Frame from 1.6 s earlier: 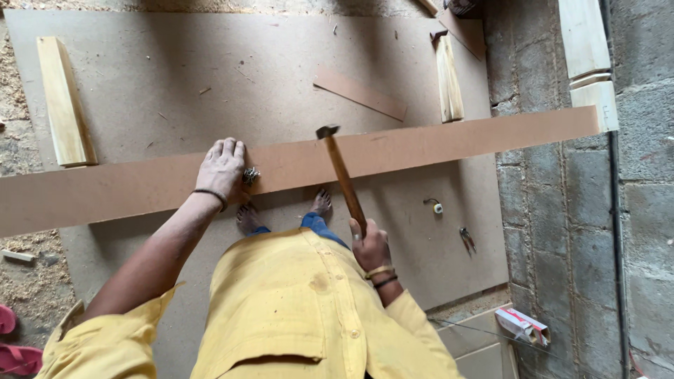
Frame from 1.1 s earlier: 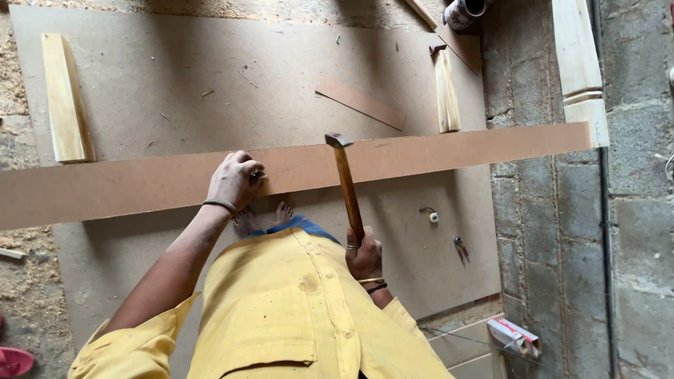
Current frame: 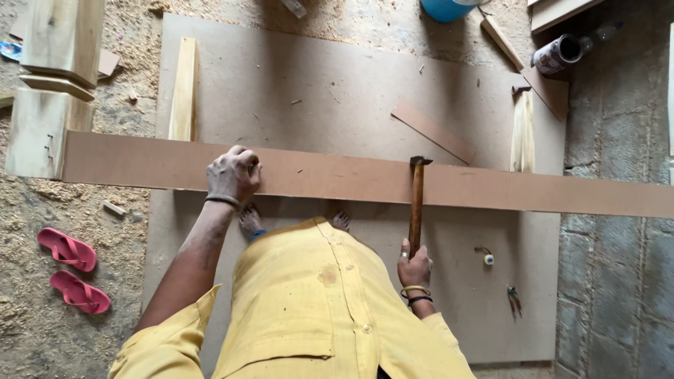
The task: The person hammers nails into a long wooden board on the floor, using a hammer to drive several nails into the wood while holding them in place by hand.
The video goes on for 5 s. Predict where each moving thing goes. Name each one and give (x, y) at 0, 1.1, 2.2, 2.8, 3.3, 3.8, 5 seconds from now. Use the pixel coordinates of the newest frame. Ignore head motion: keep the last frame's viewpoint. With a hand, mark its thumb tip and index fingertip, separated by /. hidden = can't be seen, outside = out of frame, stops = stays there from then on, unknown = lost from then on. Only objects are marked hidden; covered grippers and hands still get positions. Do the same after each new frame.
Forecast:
wooden-handled hammer: (417, 205) (355, 202) (303, 189) (258, 176) (262, 181) (277, 190) (284, 190)
left hand: (258, 165)/(255, 166) (251, 132)/(254, 125) (223, 151)/(223, 150) (220, 149)/(220, 147) (222, 154)/(221, 151) (127, 195)/(128, 139) (100, 180)/(112, 143)
right hand: (404, 241)/(411, 254) (347, 238)/(355, 251) (311, 229)/(324, 237) (275, 220)/(289, 223) (281, 224)/(294, 226) (293, 230)/(308, 236) (278, 229)/(289, 228)

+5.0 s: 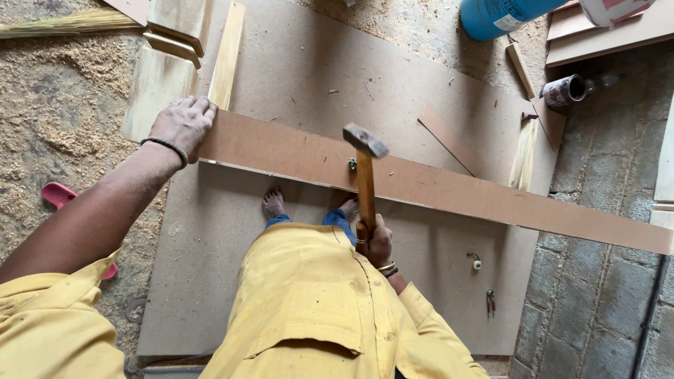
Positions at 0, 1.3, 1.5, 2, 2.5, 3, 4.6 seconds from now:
wooden-handled hammer: (365, 184) (367, 178) (369, 173) (336, 183) (281, 159) (261, 155) (271, 146)
left hand: (188, 141)/(208, 105) (325, 161)/(321, 159) (318, 175)/(318, 168) (189, 146)/(188, 141) (205, 130)/(203, 125) (204, 129)/(199, 119) (209, 146)/(151, 107)
right hand: (356, 221)/(362, 221) (374, 217)/(379, 222) (376, 217)/(381, 220) (352, 221)/(361, 222) (304, 201)/(317, 203) (283, 195)/(297, 198) (287, 188)/(296, 187)

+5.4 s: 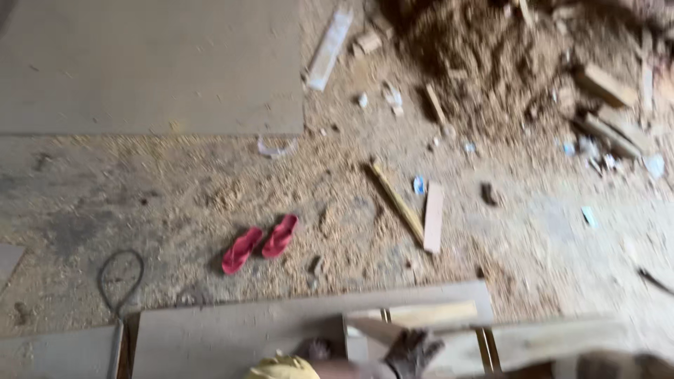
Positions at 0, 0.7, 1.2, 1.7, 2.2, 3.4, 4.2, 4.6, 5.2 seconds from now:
clump of small nails: outside outside outside outside (430, 269) hidden (438, 277) stops
left hand: (399, 327)/(408, 292) outside/(512, 376) outside outside (431, 276)/(434, 266) (460, 303)/(462, 302) (470, 357)/(472, 353) (443, 286)/(446, 277) (427, 268)/(421, 264)
right hand: (399, 358)/(404, 356) outside outside outside outside outside outside outside outside

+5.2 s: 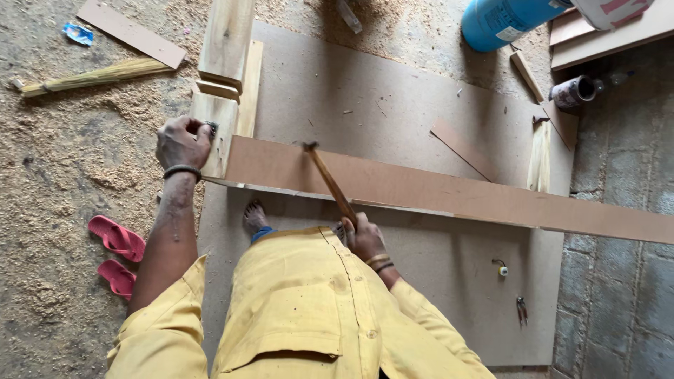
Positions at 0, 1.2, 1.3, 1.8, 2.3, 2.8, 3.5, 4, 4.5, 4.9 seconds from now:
wooden-handled hammer: (333, 186) (337, 182) (331, 185) (327, 177) (320, 176) (311, 177) (302, 173) (311, 173) (324, 184) (321, 186)
left hand: (204, 128)/(197, 129) (234, 131)/(233, 124) (244, 133)/(244, 128) (270, 146)/(270, 143) (273, 151)/(272, 147) (207, 136)/(206, 133) (202, 134)/(196, 135) (179, 136)/(174, 137) (200, 178)/(195, 173) (219, 176)/(216, 175)
right hand: (346, 217)/(352, 221) (345, 218)/(353, 221) (345, 217)/(354, 221) (338, 213)/(346, 217) (331, 214)/(338, 215) (325, 209)/(332, 210) (320, 206)/(331, 207) (328, 209)/(337, 211) (339, 217)/(349, 219) (335, 219)/(347, 223)

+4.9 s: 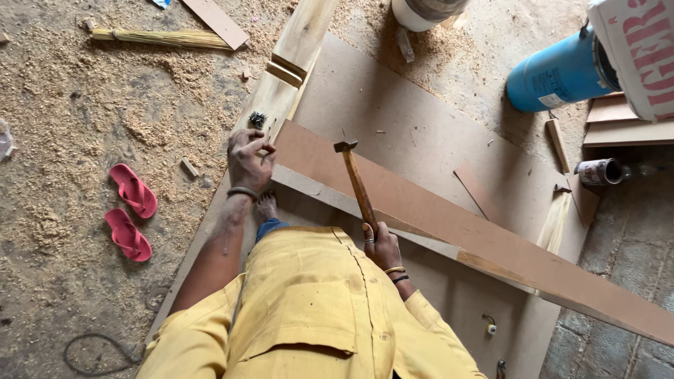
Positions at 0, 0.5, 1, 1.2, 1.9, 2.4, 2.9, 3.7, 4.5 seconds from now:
wooden-handled hammer: (359, 191) (321, 196) (322, 193) (333, 200) (326, 202) (322, 199) (331, 188) (311, 185) (348, 206)
clump of small nails: (257, 120) (257, 120) (257, 120) (257, 120) (263, 125) (268, 129) (268, 125) (257, 126) (257, 125)
left hand: (271, 153)/(269, 151) (281, 161)/(281, 156) (284, 163)/(281, 156) (277, 156)/(278, 152) (274, 127)/(272, 123) (268, 124)/(265, 121) (260, 120)/(260, 116) (253, 128)/(250, 121) (302, 173)/(303, 170)
right hand: (364, 225)/(373, 233) (341, 225)/(354, 227) (340, 226)/(352, 228) (344, 232)/(351, 231) (339, 231)/(346, 229) (333, 226)/(342, 226) (339, 224)/(349, 224) (333, 222)/(346, 224) (359, 237)/(369, 237)

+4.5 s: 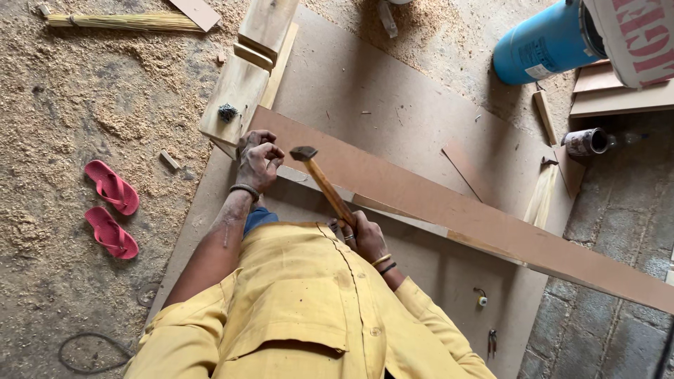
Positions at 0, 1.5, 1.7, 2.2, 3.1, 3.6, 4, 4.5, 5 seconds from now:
wooden-handled hammer: (327, 192) (306, 183) (308, 188) (351, 195) (366, 197) (367, 197) (365, 197) (348, 197) (348, 205)
clump of small nails: (226, 113) hidden hidden (257, 134) (257, 127) stops
left hand: (279, 161)/(280, 157) (266, 133)/(266, 130) (264, 132)/(264, 130) (259, 126)/(265, 123) (253, 120)/(246, 120) (254, 114)/(246, 118) (286, 144)/(283, 143) (304, 162)/(304, 157) (296, 156)/(295, 150)
right hand: (341, 223)/(351, 222) (322, 212)/(333, 212) (322, 216)/(334, 214) (356, 226)/(365, 229) (366, 226)/(373, 234) (366, 226)/(373, 234) (364, 227)/(372, 232) (354, 228)/(361, 229) (349, 230)/(356, 229)

